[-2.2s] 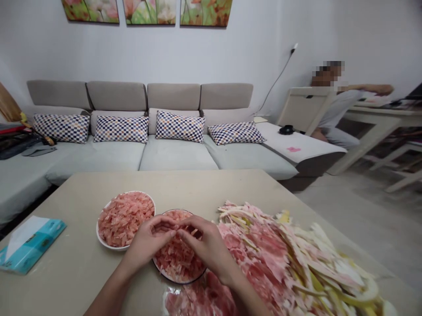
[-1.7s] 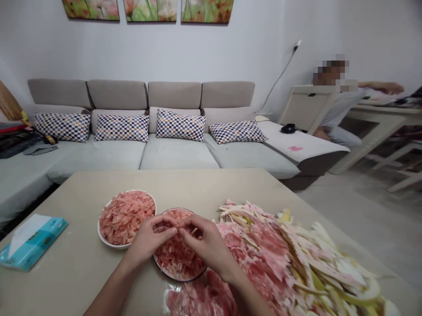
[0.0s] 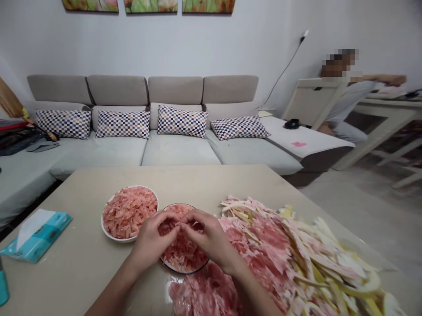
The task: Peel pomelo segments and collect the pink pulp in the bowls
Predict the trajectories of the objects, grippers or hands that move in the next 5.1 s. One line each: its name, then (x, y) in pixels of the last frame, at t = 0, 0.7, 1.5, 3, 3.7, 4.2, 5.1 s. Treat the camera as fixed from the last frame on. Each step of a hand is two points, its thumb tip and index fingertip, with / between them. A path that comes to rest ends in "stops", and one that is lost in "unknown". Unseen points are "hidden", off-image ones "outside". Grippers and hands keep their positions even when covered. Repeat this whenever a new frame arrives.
left hand: (178, 226)/(180, 222) (179, 233)/(182, 233) (164, 230)/(172, 232) (136, 212)/(134, 206) (179, 221)/(176, 216) (176, 219)/(174, 212) (181, 225)/(183, 226)
right hand: (183, 224)/(180, 226) (186, 232)/(183, 235) (191, 228)/(184, 230) (189, 229)/(182, 230) (188, 218)/(184, 219) (189, 220)/(185, 219) (186, 222)/(183, 221)

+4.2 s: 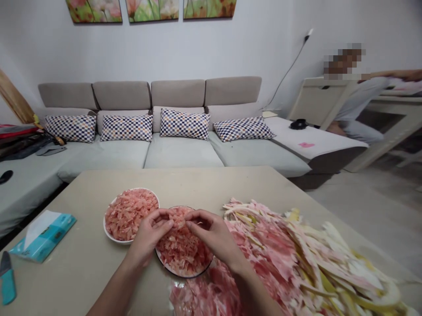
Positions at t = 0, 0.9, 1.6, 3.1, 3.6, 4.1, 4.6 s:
small piece of pink pomelo pulp: (180, 222) (182, 226) (187, 220) (191, 221) (187, 223) (187, 225) (176, 226)
left hand: (175, 221)/(174, 215) (180, 228)/(183, 229) (203, 300)/(213, 304) (136, 222)/(139, 217) (113, 212)/(113, 210) (117, 210)/(117, 209) (177, 228)/(178, 224)
right hand: (188, 222)/(184, 221) (185, 225)/(182, 223) (190, 221)/(187, 219) (196, 222)/(188, 223) (192, 224)/(185, 225) (192, 226)/(184, 226) (179, 229)/(177, 214)

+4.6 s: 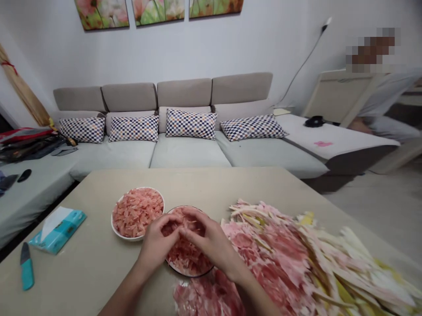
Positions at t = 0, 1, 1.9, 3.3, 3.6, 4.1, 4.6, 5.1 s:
small piece of pink pomelo pulp: (180, 225) (183, 224) (191, 220) (188, 227) (191, 225) (193, 222) (187, 222) (176, 224)
left hand: (181, 227)/(182, 223) (183, 226)/(182, 223) (177, 220)/(177, 219) (180, 229)/(188, 228) (172, 224)/(180, 220) (148, 217)/(156, 215) (152, 211)/(155, 210) (174, 221)/(174, 219)
right hand: (183, 227)/(181, 213) (185, 223)/(182, 223) (193, 218)/(190, 221) (196, 226)/(190, 227) (197, 226)/(188, 228) (205, 226)/(189, 225) (193, 225)/(183, 223) (179, 228)/(176, 224)

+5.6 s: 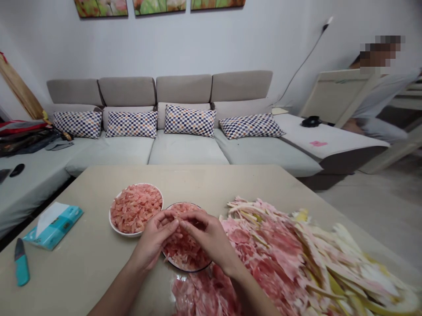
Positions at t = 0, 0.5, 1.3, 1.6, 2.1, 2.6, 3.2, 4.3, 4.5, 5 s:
small piece of pink pomelo pulp: (179, 219) (179, 220) (188, 215) (187, 216) (187, 218) (189, 217) (190, 217) (185, 220) stops
left hand: (179, 221)/(178, 216) (178, 218)/(178, 219) (178, 222)/(186, 215) (177, 220)/(183, 212) (180, 221)/(182, 212) (181, 217)/(185, 213) (178, 217)/(189, 214) (185, 220)/(185, 216) stops
right hand: (182, 223)/(178, 219) (181, 224)/(180, 216) (197, 218)/(192, 211) (194, 221)/(189, 212) (192, 221)/(186, 214) (197, 221)/(192, 213) (196, 221)/(191, 214) (186, 228)/(184, 216) (189, 224)/(183, 218) (189, 220)/(186, 221)

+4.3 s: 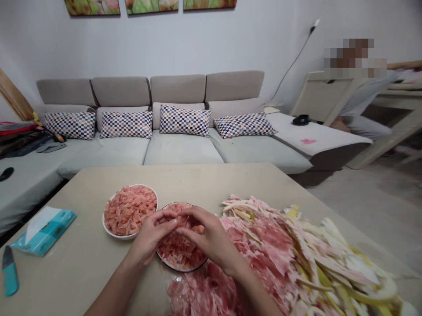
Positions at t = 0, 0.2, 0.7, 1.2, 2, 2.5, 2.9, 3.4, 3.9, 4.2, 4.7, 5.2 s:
left hand: (178, 221)/(179, 216) (178, 221)/(178, 217) (178, 219)/(179, 219) (178, 221)/(179, 220) (173, 215)/(177, 219) (179, 221)/(178, 219) (178, 221)/(178, 221) (173, 217)/(172, 216) (176, 220)/(175, 218) (177, 220)/(176, 220) (176, 221)/(176, 219) (162, 229)/(168, 226)
right hand: (179, 229)/(177, 217) (182, 224)/(176, 218) (182, 221)/(179, 222) (183, 220)/(179, 222) (188, 218)/(181, 215) (180, 222)/(174, 217) (179, 221)/(174, 219) (185, 216)/(181, 216) (181, 223)/(176, 213) (179, 224)/(175, 221) (186, 222)/(180, 220) (189, 221)/(181, 222)

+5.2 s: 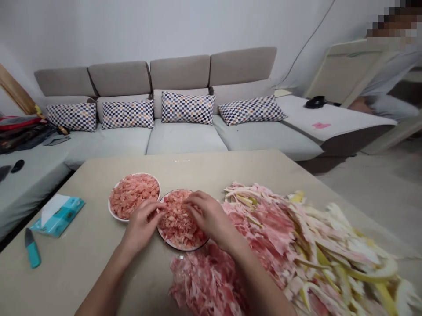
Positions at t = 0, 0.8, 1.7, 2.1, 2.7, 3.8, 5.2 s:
small piece of pink pomelo pulp: (184, 204) (189, 206) (195, 204) (189, 208) (196, 205) (196, 202) (178, 205)
left hand: (164, 213)/(170, 211) (168, 256)/(174, 255) (158, 224)/(162, 225) (150, 285)/(154, 285) (163, 222)/(169, 222) unknown
right hand: (190, 206)/(182, 206) (194, 209)/(182, 207) (200, 207)/(189, 204) (197, 212)/(184, 208) (202, 208)/(191, 204) (202, 205)/(192, 205) (185, 212)/(177, 200)

